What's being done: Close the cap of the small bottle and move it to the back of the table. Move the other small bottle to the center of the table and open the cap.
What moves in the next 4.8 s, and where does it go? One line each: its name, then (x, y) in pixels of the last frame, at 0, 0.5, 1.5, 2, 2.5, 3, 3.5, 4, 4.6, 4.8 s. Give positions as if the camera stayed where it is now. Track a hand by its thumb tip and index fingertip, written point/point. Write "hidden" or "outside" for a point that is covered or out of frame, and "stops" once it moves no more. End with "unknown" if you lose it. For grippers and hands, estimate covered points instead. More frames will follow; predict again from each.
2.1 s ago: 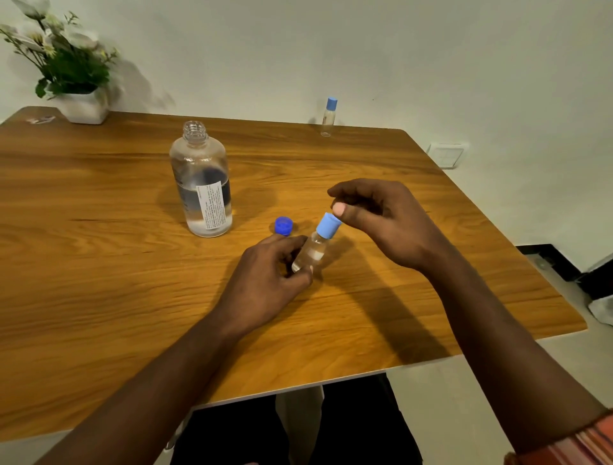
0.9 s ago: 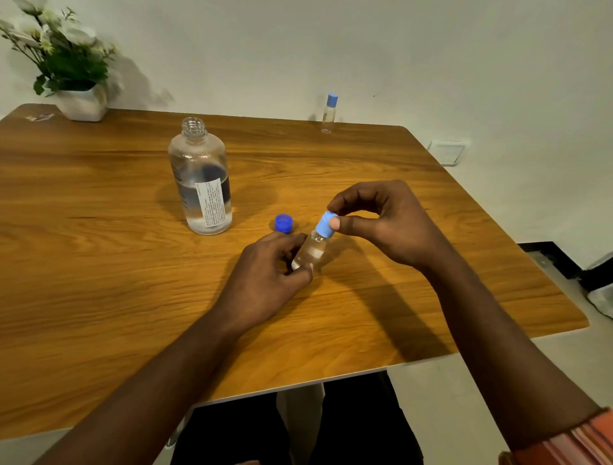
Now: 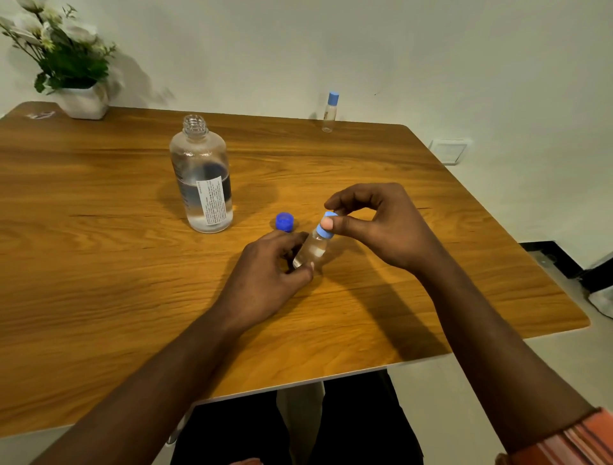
small clear bottle: (312, 248) (311, 248) (266, 236) (256, 239) stops
small clear bottle: (329, 117) (329, 117) (329, 117) (329, 117) (329, 117) (329, 117) (329, 117) (336, 123) (364, 183) (367, 210)
light blue cap: (327, 224) (328, 222) (270, 211) (257, 213) stops
light blue cap: (333, 98) (333, 98) (333, 98) (333, 98) (333, 98) (333, 98) (333, 98) (341, 103) (375, 159) (376, 187)
left hand: (314, 265)/(320, 243) (313, 263)/(320, 241) (268, 249)/(268, 222) (252, 269)/(233, 232) (349, 237)/(353, 215) (333, 164)/(324, 148) (324, 126)/(315, 122) (326, 128)/(318, 124) (355, 204)/(352, 184) (343, 246)/(339, 210)
right hand: (323, 219)/(324, 206) (320, 227)/(317, 203) (263, 242)/(266, 232) (264, 251)/(279, 219) (353, 211)/(357, 200) (350, 159)/(360, 148) (326, 121)/(340, 113) (328, 128)/(335, 125) (354, 191)/(361, 186) (352, 221)/(360, 212)

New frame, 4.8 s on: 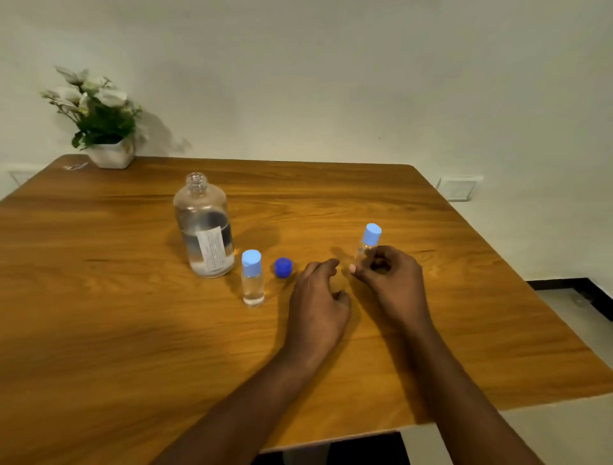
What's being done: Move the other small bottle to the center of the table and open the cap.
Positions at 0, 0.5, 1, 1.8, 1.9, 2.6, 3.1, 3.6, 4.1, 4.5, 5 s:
small clear bottle: (365, 255) (328, 277) (314, 301) (319, 300) (319, 300) (320, 304) (322, 303) (317, 293) (301, 304) (267, 313) (135, 297)
light blue cap: (372, 234) (338, 256) (344, 289) (349, 293) (347, 294) (350, 299) (358, 296) (365, 281) (361, 281) stops
left hand: (340, 293)/(337, 255) (321, 310)/(316, 271) (311, 317)/(307, 286) (306, 313)/(308, 285) (305, 313)/(307, 285) (308, 315)/(309, 284) (308, 312)/(310, 283) (306, 304)/(308, 276) (305, 323)/(305, 296) (280, 337)/(268, 309) (153, 313)/(139, 285)
right hand: (350, 266)/(360, 257) (311, 297)/(321, 292) (351, 268)/(345, 295) (353, 274)/(350, 289) (351, 289)/(350, 283) (354, 295)/(351, 274) (353, 305)/(350, 288) (361, 291)/(360, 262) (351, 288)/(366, 256) (326, 301)/(325, 293) (178, 310)/(201, 260)

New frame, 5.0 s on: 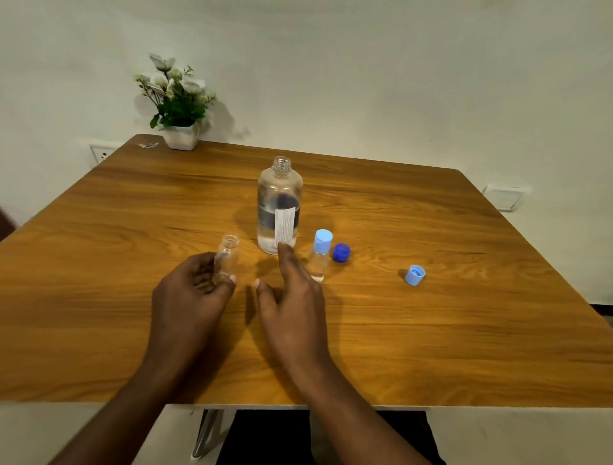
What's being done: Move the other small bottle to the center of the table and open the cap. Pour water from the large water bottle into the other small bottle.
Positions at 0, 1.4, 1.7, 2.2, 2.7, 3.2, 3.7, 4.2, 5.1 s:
small clear bottle: (226, 260) (229, 275) (277, 290) (359, 291) (376, 285) stops
large clear labeled water bottle: (279, 208) (284, 268) (351, 286) (453, 286) (464, 274) (447, 274) (444, 272) (444, 272) (444, 265)
left hand: (237, 276)/(226, 251) (239, 298)/(231, 269) (284, 315)/(279, 284) (360, 312)/(365, 284) (375, 307)/(376, 279) (376, 309)/(383, 276) stops
right hand: (259, 277)/(280, 235) (256, 298)/(297, 251) (314, 319)/(355, 275) (417, 314)/(454, 273) (445, 303)/(477, 254) (442, 302)/(461, 248) (449, 300)/(458, 246) (449, 300)/(456, 245) (456, 290)/(457, 233)

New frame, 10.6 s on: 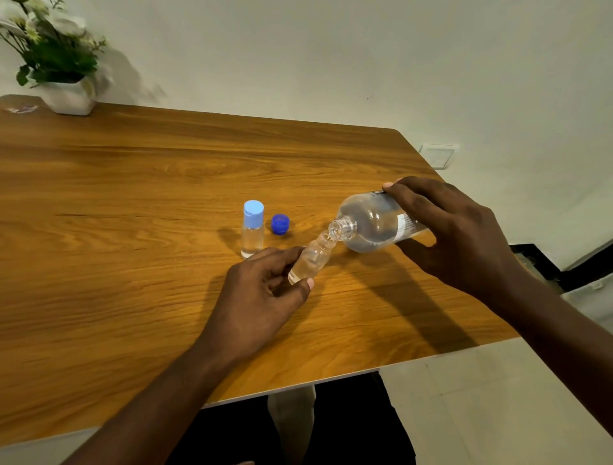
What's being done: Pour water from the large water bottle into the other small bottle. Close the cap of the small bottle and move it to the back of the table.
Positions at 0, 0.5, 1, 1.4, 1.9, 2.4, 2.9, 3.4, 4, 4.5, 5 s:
light blue cap: hidden hidden hidden hidden hidden (354, 236) (354, 236) (354, 236) (354, 236) (355, 233) (342, 245)
large clear labeled water bottle: (378, 221) (378, 222) (377, 221) (377, 221) (376, 226) (381, 215) (403, 206) (412, 196) stops
right hand: (397, 241)/(388, 185) (398, 241)/(388, 185) (397, 240)/(387, 185) (397, 240)/(388, 184) (388, 248)/(387, 192) (366, 251)/(388, 197) (373, 231)/(408, 192) (380, 218)/(416, 186) (382, 249)/(402, 235) (343, 233)/(355, 224) (339, 256)/(333, 226)

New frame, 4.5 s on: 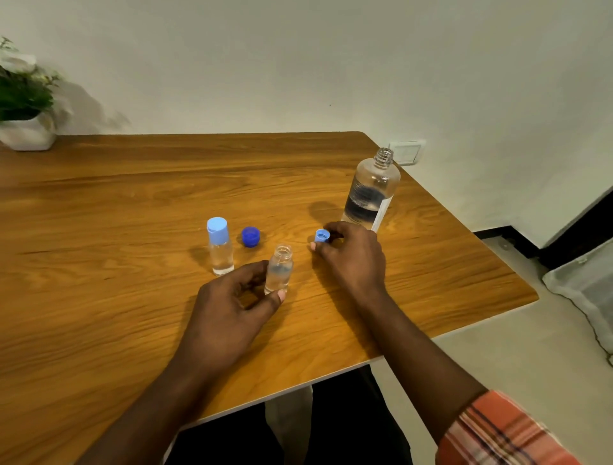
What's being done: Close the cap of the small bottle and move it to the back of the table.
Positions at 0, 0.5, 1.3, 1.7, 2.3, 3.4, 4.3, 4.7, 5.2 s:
small clear bottle: (279, 270) (277, 271) (277, 272) (276, 272) (275, 273) (277, 273) (233, 278) (169, 280) (172, 279)
light blue cap: (322, 237) (306, 250) (293, 242) (289, 246) (288, 247) (290, 247) (239, 248) (163, 254) (165, 253)
left hand: (284, 293)/(283, 263) (285, 294)/(286, 265) (282, 291)/(284, 260) (282, 292)/(286, 260) (284, 290)/(287, 263) (282, 292)/(285, 259) (244, 294)/(239, 268) (176, 292)/(171, 264) (183, 299)/(139, 256)
right hand: (312, 238)/(323, 228) (308, 261)/(298, 232) (308, 243)/(283, 225) (294, 244)/(283, 225) (293, 239)/(284, 224) (294, 249)/(283, 219) (238, 289)/(234, 255) (177, 283)/(171, 266) (266, 257)/(269, 247)

